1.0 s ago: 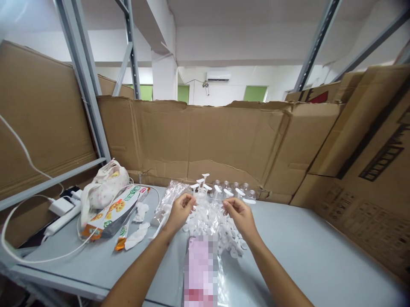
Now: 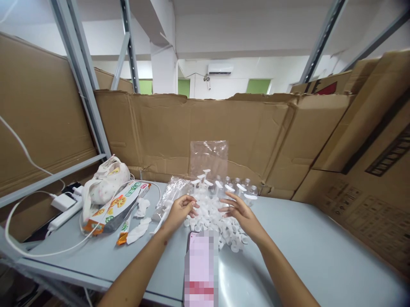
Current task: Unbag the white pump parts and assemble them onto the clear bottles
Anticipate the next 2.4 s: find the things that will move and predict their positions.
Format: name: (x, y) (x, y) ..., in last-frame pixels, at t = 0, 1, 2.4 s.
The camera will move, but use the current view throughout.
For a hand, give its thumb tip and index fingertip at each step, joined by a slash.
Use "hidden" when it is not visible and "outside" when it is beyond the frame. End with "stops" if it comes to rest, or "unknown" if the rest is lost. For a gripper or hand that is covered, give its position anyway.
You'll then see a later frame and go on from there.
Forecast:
clear plastic bag: (209, 175) (208, 185) (161, 183)
left hand: (196, 202)/(194, 203) (204, 208)/(196, 198) (148, 199)/(149, 183)
right hand: (229, 207)/(225, 193) (218, 207)/(212, 205) (188, 203)/(175, 193)

